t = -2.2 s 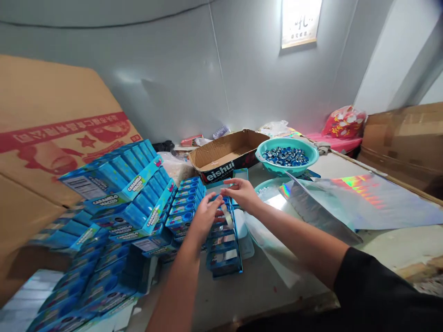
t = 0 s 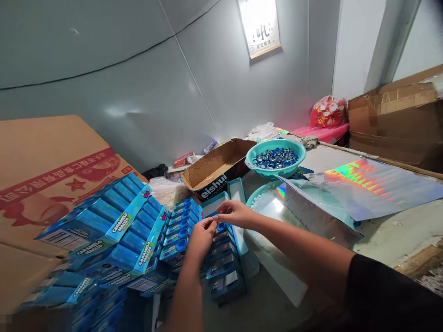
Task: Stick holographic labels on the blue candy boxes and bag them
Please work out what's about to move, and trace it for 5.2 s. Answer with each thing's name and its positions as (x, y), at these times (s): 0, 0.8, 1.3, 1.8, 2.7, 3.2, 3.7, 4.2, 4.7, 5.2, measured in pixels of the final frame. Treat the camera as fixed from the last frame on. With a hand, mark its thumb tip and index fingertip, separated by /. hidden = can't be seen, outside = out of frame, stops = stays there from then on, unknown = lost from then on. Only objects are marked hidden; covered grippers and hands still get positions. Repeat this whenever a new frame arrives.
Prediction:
folded holographic label sheet: (318, 210) (318, 210) (318, 210) (318, 210) hidden hidden (302, 207) (268, 228) (249, 237) (254, 235)
left hand: (222, 218)/(222, 220) (217, 218)/(210, 212) (214, 217)/(217, 218) (217, 221)/(215, 218) (221, 240)/(223, 239) (218, 246)/(225, 235) (224, 236)/(224, 233) (266, 242)/(271, 225) (258, 246)/(271, 238) (278, 269)/(285, 277)
right hand: (213, 219)/(216, 215) (225, 217)/(222, 216) (226, 214)/(221, 210) (230, 220)/(224, 216) unknown

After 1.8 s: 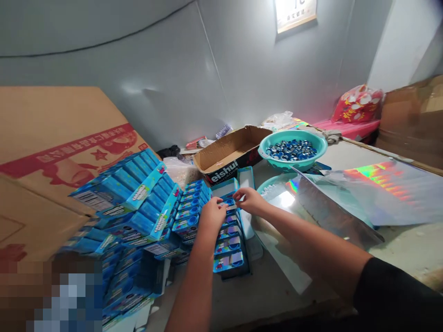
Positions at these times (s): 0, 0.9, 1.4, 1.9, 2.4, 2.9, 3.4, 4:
folded holographic label sheet: (335, 204) hidden hidden (315, 205) (280, 219) (259, 224) (264, 223) (321, 201)
left hand: (228, 205)/(225, 202) (231, 223)/(232, 222) (227, 227)/(234, 218) (233, 219)/(233, 216) (282, 231)/(290, 216) (272, 233)/(289, 227) (291, 258)/(300, 267) (227, 235)/(225, 227)

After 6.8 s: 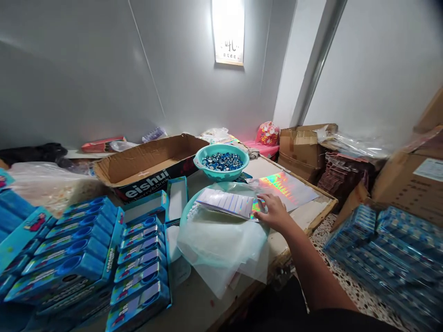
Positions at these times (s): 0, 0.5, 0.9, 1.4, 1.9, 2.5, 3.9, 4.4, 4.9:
folded holographic label sheet: (230, 204) (221, 212) (196, 238) (206, 237) (232, 214) (239, 211) stops
small holographic label: hidden hidden hidden hidden (205, 234) (147, 251) (150, 209) (152, 217) (149, 217)
right hand: (257, 213)/(257, 199) (248, 217)/(243, 208) (246, 232)/(246, 227) (260, 217)/(259, 213) (260, 196)/(270, 183) (160, 234)/(155, 225) (143, 204)/(160, 204) (164, 217)/(167, 211) (164, 215)/(167, 210)

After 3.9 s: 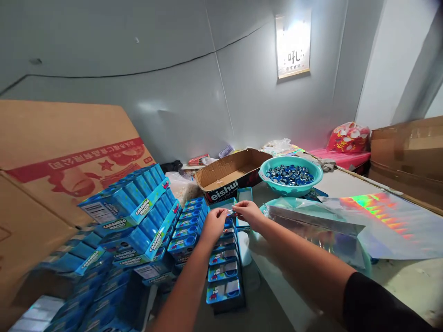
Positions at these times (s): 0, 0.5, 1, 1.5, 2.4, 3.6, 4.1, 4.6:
folded holographic label sheet: (313, 232) (313, 232) (313, 232) (313, 232) (300, 230) (409, 239) (409, 239) hidden
clear plastic bag: hidden hidden hidden hidden hidden (256, 283) outside outside
left hand: (228, 208)/(228, 211) (226, 214)/(221, 212) (223, 214)/(219, 211) (222, 217)/(220, 210) (288, 308)/(293, 279) (248, 257)/(245, 253) unknown
right hand: (226, 206)/(236, 208) (237, 220)/(240, 216) (237, 218)/(240, 215) (238, 220)/(240, 217) (292, 211)/(288, 195) (332, 233)/(326, 193) outside outside

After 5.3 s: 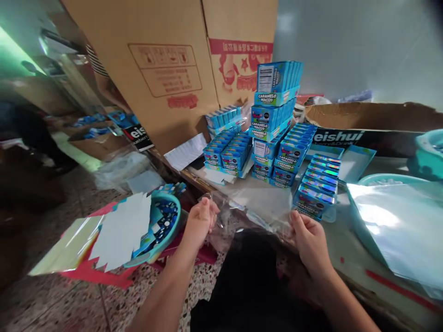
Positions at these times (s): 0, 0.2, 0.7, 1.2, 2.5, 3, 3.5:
clear plastic bag: (249, 217) (254, 223) (237, 210) (227, 215) hidden hidden (254, 213)
left hand: (209, 195)/(216, 214) (226, 198)/(214, 216) (256, 235)/(252, 217) (217, 227)/(223, 224) (243, 163)/(240, 155) (244, 164)/(240, 155) (283, 261)/(278, 241)
right hand: (291, 212)/(293, 233) (289, 220)/(296, 244) (254, 213)/(252, 228) (238, 226)/(253, 237) unknown

